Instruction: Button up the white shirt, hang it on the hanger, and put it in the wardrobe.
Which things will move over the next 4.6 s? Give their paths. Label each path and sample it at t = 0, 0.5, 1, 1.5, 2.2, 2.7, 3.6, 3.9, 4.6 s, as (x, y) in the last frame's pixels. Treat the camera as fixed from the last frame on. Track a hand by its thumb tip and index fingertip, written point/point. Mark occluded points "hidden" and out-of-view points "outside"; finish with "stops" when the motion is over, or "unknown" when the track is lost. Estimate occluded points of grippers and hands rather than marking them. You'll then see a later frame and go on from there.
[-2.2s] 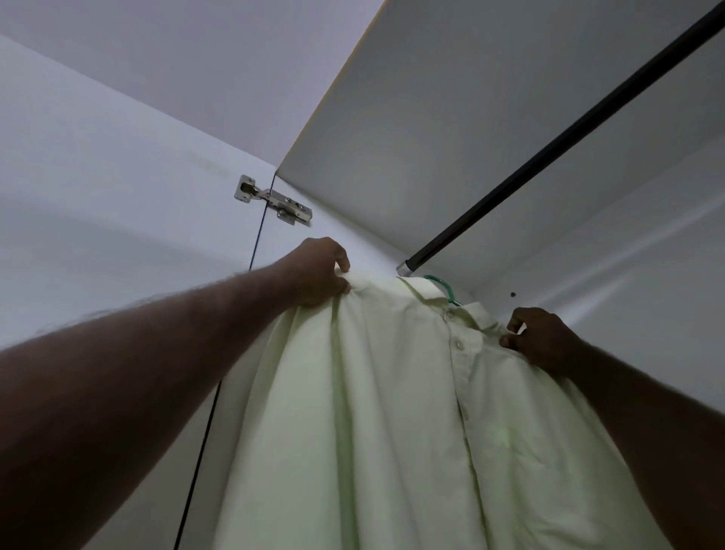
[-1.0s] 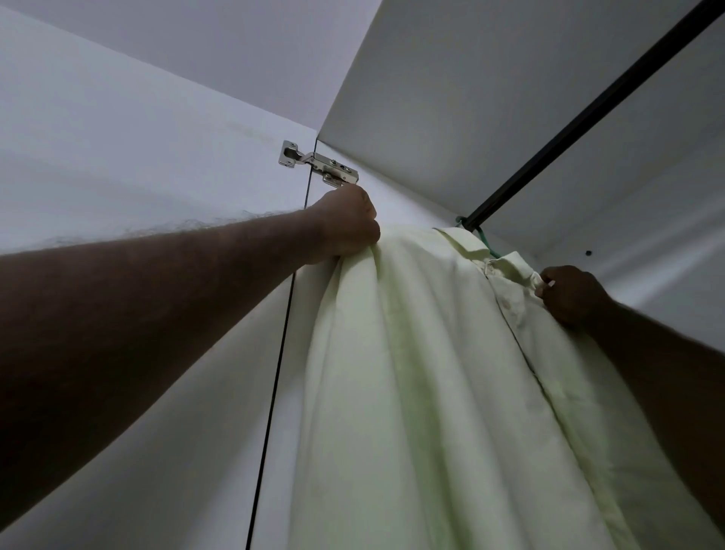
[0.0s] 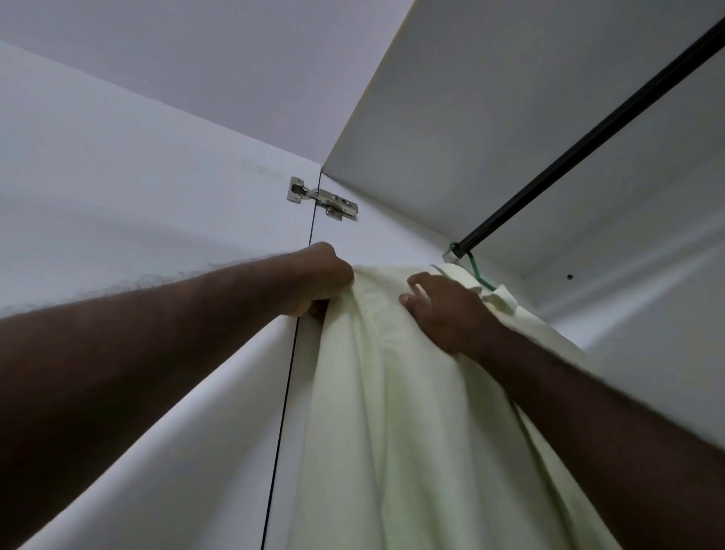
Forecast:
pale white button-up shirt: (447, 414) (440, 430) (447, 476) (447, 515) outside outside outside outside outside
left hand: (342, 282)/(340, 283) (343, 305)/(317, 300) (302, 319)/(289, 317) (232, 249)/(178, 260) (473, 502)/(492, 504) outside (428, 504)/(436, 525) (361, 495)/(380, 507) (278, 453)/(299, 449)
right hand: (402, 293)/(409, 286) (387, 355)/(401, 307) (368, 402)/(336, 328) (326, 381)/(297, 332) (389, 390)/(367, 384) (492, 358)/(508, 381) (523, 349)/(536, 377) (520, 360)/(537, 392) (466, 357)/(489, 398)

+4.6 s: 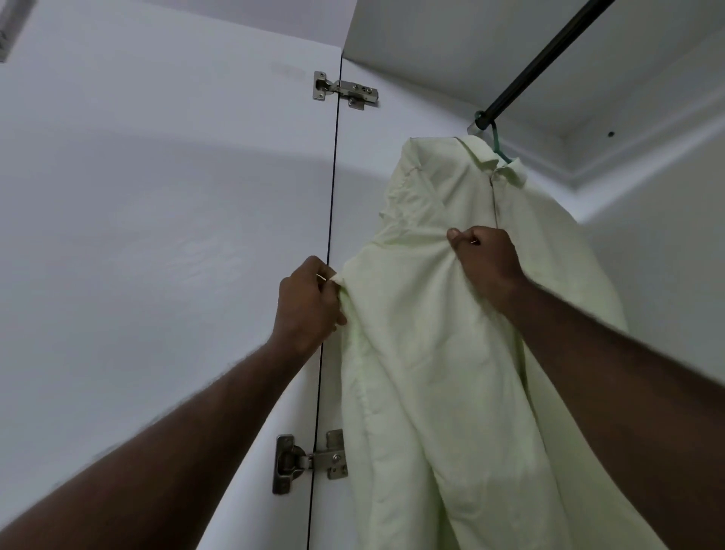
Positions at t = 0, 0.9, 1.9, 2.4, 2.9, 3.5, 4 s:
pale white button-up shirt: (481, 363) (459, 334) (463, 343) (486, 370) (504, 407) (496, 383) (494, 361)
left hand: (323, 286)/(334, 284) (288, 276)/(298, 279) (299, 246)/(307, 251) (339, 332)/(315, 287) (400, 410)/(349, 351) (380, 409)/(382, 354) (394, 324)/(401, 288)
right hand: (450, 229)/(462, 256) (428, 195)/(424, 199) (403, 259)/(423, 257) (446, 465)/(456, 472) outside/(492, 546) (408, 386)/(422, 363) (394, 352)/(427, 327)

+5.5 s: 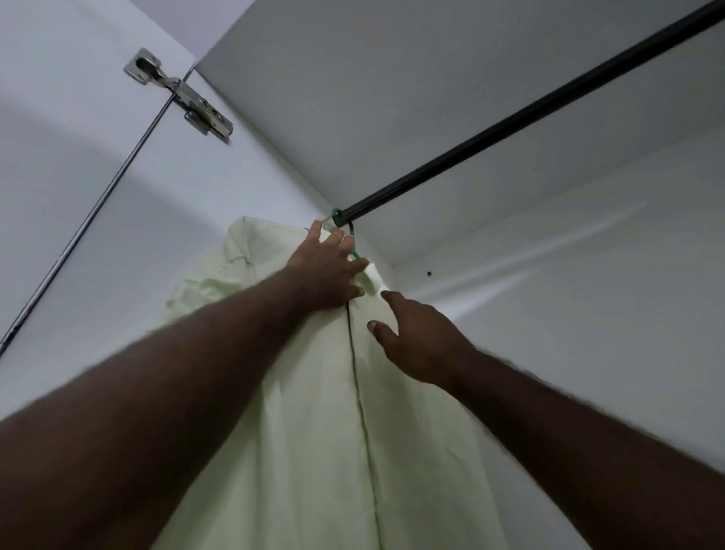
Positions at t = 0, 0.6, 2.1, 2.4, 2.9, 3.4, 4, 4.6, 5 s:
pale white button-up shirt: (334, 403) (339, 412) (304, 412) (295, 421) (360, 422) (384, 412) (330, 501) (307, 549) outside
left hand: (362, 287)/(367, 252) (369, 311)/(362, 278) (375, 379)/(362, 360) (356, 389)/(351, 361) (468, 385)/(471, 339) (482, 342)/(464, 330) (473, 438)/(480, 418) outside outside
right hand: (372, 319)/(383, 297) (442, 363)/(447, 352) (406, 472)/(410, 462) (478, 436)/(499, 447) (560, 379)/(592, 389) (525, 390)/(534, 382) outside outside outside

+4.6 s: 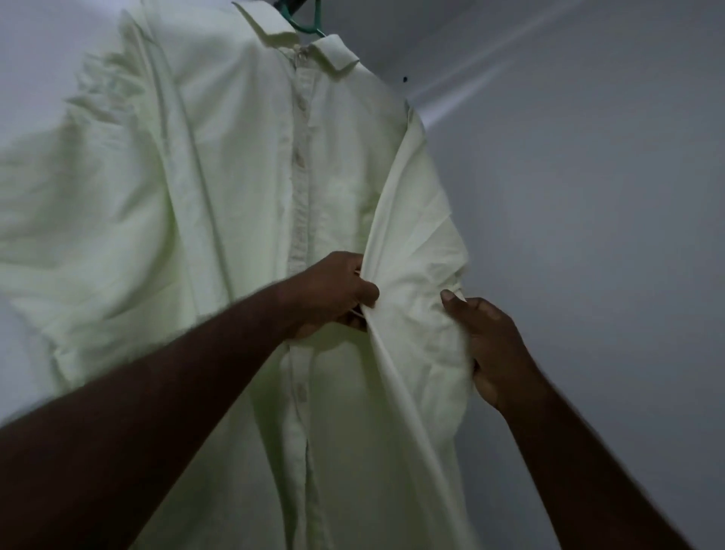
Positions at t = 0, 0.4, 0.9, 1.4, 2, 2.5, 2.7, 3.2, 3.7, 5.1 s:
pale white button-up shirt: (266, 284) (271, 327) (250, 336) (253, 366) (246, 372) (254, 321) (276, 291) (254, 226) (257, 217) (283, 282)
left hand: (372, 305)/(386, 286) (317, 403)/(316, 353) (265, 457)/(268, 415) (275, 506)/(277, 476) (274, 537)/(269, 497) (304, 448)/(295, 419) (292, 253)/(285, 222) (265, 161)/(241, 139) (235, 93)/(223, 73) (234, 377)/(245, 315)
right hand: (442, 293)/(440, 310) (394, 428)/(382, 412) (342, 451)/(343, 454) (313, 481)/(326, 473) (413, 468)/(421, 492) (422, 350)/(433, 328) (367, 243)/(389, 221) (341, 198)/(345, 211) (258, 15)/(293, 12) (238, 339)/(250, 326)

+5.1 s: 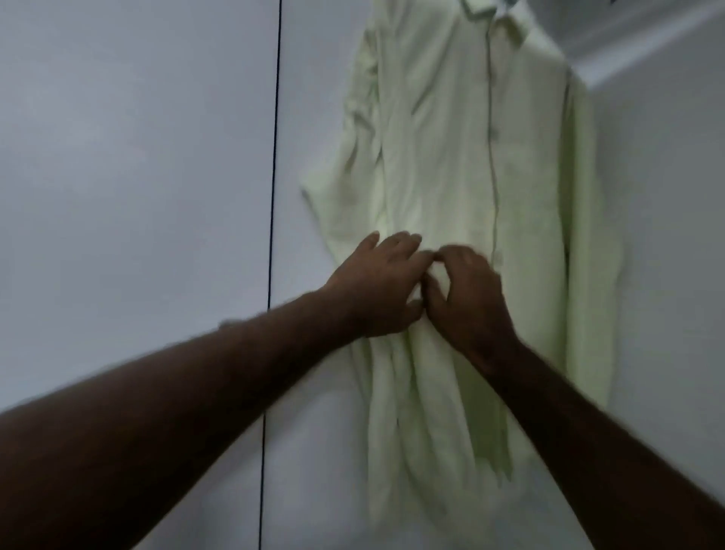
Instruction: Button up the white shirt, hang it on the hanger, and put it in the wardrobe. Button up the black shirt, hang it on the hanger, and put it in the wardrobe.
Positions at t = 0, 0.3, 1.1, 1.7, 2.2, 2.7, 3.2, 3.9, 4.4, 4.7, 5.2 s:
pale white button-up shirt: (476, 227) (472, 388) hidden hidden hidden hidden hidden hidden hidden hidden hidden
left hand: (425, 300)/(431, 252) (336, 548)/(341, 495) unknown
right hand: (428, 271)/(429, 261) (359, 477)/(370, 497) unknown

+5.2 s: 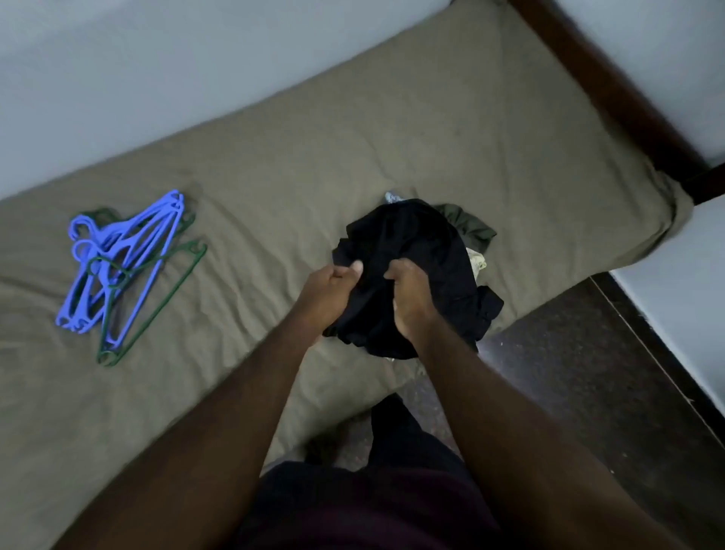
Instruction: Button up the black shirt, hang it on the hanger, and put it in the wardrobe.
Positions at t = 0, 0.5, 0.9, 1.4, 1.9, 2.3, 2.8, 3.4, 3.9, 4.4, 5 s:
black button-up shirt: (410, 276) (388, 316) (333, 345) (299, 364) (277, 374) (253, 359) (179, 302) (244, 303) (170, 101) hidden hidden
left hand: (359, 259)/(356, 278) (264, 339)/(282, 335) (211, 368)/(223, 377) (178, 349)/(150, 391) (44, 299)/(54, 282) outside outside outside unknown
right hand: (383, 275)/(391, 278) (326, 332)/(298, 349) (288, 369)/(284, 378) (174, 470)/(144, 491) (178, 394)/(208, 371) (46, 388)/(164, 352) (145, 326)/(121, 343) (236, 159)/(274, 151) unknown

